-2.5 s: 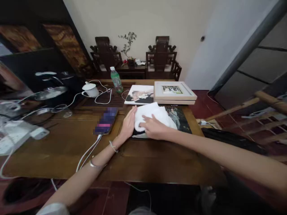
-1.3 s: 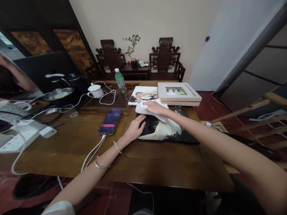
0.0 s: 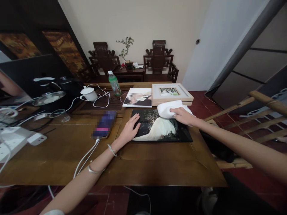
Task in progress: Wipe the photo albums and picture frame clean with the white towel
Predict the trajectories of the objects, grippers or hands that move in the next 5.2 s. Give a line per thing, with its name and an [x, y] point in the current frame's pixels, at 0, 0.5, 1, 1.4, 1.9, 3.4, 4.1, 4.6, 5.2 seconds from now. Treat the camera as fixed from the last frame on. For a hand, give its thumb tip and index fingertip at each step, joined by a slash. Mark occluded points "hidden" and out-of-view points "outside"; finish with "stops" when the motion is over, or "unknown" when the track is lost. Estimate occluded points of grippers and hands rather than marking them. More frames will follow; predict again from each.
white folded towel: [173, 110] [183, 135] [175, 116] [176, 116] [182, 138] [160, 110] [165, 135] [153, 111] [167, 125]
left hand: [141, 123]/[142, 117] [141, 123]/[142, 117] [141, 123]/[142, 116] [141, 123]/[142, 116] [141, 123]/[142, 117] [140, 123]/[142, 116] [140, 123]/[142, 116] [135, 118]/[139, 112] [142, 123]/[144, 117]
right hand: [177, 116]/[174, 118] [189, 154]/[179, 152] [179, 124]/[176, 126] [178, 125]/[173, 127] [187, 153]/[179, 155] [157, 114]/[152, 115] [168, 148]/[160, 150] [148, 120]/[143, 119] [170, 133]/[165, 136]

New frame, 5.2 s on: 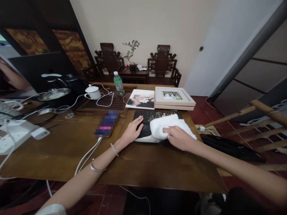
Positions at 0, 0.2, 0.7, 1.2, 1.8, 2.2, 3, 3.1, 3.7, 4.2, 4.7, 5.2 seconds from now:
white folded towel: [169, 128] [168, 116] [153, 110] [185, 125] [177, 115] [179, 120] [163, 116] [157, 121] [172, 129] [151, 123] [201, 74] [194, 120]
dark wedding photo plaque with white back and stand: [161, 126] [161, 126] [161, 126] [161, 126] [161, 126] [161, 126] [161, 126] [161, 126] [161, 126] [161, 126] [172, 102] [165, 111]
left hand: [144, 124]/[146, 119] [144, 124]/[145, 119] [143, 125]/[145, 119] [143, 125]/[145, 120] [143, 125]/[145, 120] [143, 125]/[146, 120] [141, 120]/[140, 111] [135, 116]/[135, 109] [133, 115]/[134, 112] [119, 113]/[124, 109] [147, 126]/[151, 127] [139, 118]/[142, 117]
right hand: [171, 137]/[166, 139] [166, 120]/[160, 121] [151, 112]/[145, 113] [186, 137]/[181, 138] [179, 122]/[176, 123] [178, 129]/[173, 130] [157, 125]/[150, 122] [151, 134]/[143, 130] [171, 144]/[162, 142] [140, 140]/[137, 134] [183, 97]/[183, 86] [209, 92]/[196, 90]

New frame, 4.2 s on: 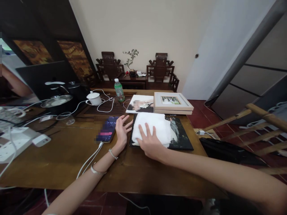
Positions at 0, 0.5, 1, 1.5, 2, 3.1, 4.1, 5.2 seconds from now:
white folded towel: [151, 128] [195, 83] [191, 125] [204, 108] [185, 126] [183, 131] [184, 144] [185, 145]
dark wedding photo plaque with white back and stand: [161, 131] [170, 108] [164, 116] [163, 132] [158, 138] [160, 135] [160, 132] [160, 132]
left hand: [120, 119]/[124, 115] [147, 131]/[152, 132] [139, 123]/[142, 122] [137, 121]/[138, 121] [138, 123]/[137, 125] [145, 134]/[142, 126] [144, 132]/[143, 124] [143, 132]/[142, 124]
right hand: [141, 145]/[138, 139] [180, 103]/[179, 93] [203, 99]/[192, 97] [207, 103]/[211, 99] [186, 138]/[181, 140] [180, 146]/[176, 146] [184, 165]/[176, 163] [187, 166]/[177, 164]

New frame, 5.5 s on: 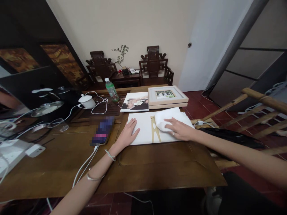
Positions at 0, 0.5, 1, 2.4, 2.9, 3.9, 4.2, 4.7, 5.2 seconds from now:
white folded towel: [172, 121] [172, 119] [176, 125] [171, 117] [174, 122] [171, 116] [178, 130] [174, 123] [172, 119]
right hand: [171, 131]/[165, 130] [168, 129]/[164, 129] [173, 136]/[168, 138] [165, 124]/[163, 123] [171, 135]/[165, 135] [165, 124]/[162, 124] [177, 146]/[171, 147] [170, 134]/[166, 134] [166, 129]/[164, 128]

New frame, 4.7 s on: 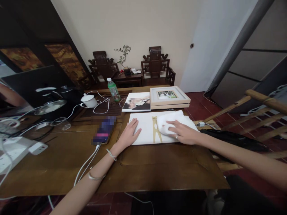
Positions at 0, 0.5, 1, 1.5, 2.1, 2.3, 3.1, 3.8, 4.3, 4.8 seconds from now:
white folded towel: [175, 124] [173, 120] [182, 132] [172, 115] [183, 135] [175, 125] [182, 137] [162, 120] [163, 134] [158, 118]
right hand: [171, 134]/[168, 134] [168, 130]/[165, 129] [179, 145]/[178, 147] [166, 123]/[163, 122] [181, 151]/[178, 153] [171, 135]/[169, 135] [189, 159]/[173, 155] [162, 133]/[150, 130] [164, 152]/[151, 148] [156, 130]/[145, 127]

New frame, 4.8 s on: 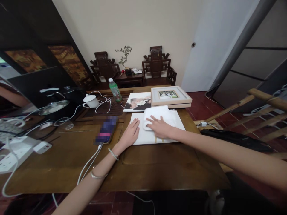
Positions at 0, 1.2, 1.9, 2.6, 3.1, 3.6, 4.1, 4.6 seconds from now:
white folded towel: [159, 118] [157, 128] [153, 115] [159, 128] [148, 122] [157, 119] [142, 114] [155, 115]
left hand: [139, 128]/[141, 121] [138, 127]/[140, 120] [139, 127]/[141, 121] [138, 128]/[141, 121] [130, 120]/[134, 115] [139, 127]/[142, 121] stops
right hand: [157, 129]/[147, 126] [152, 144]/[144, 139] [150, 125]/[142, 123] [156, 144]/[146, 140] [142, 138]/[135, 136] [152, 127]/[146, 127] [137, 115]/[133, 117] unknown

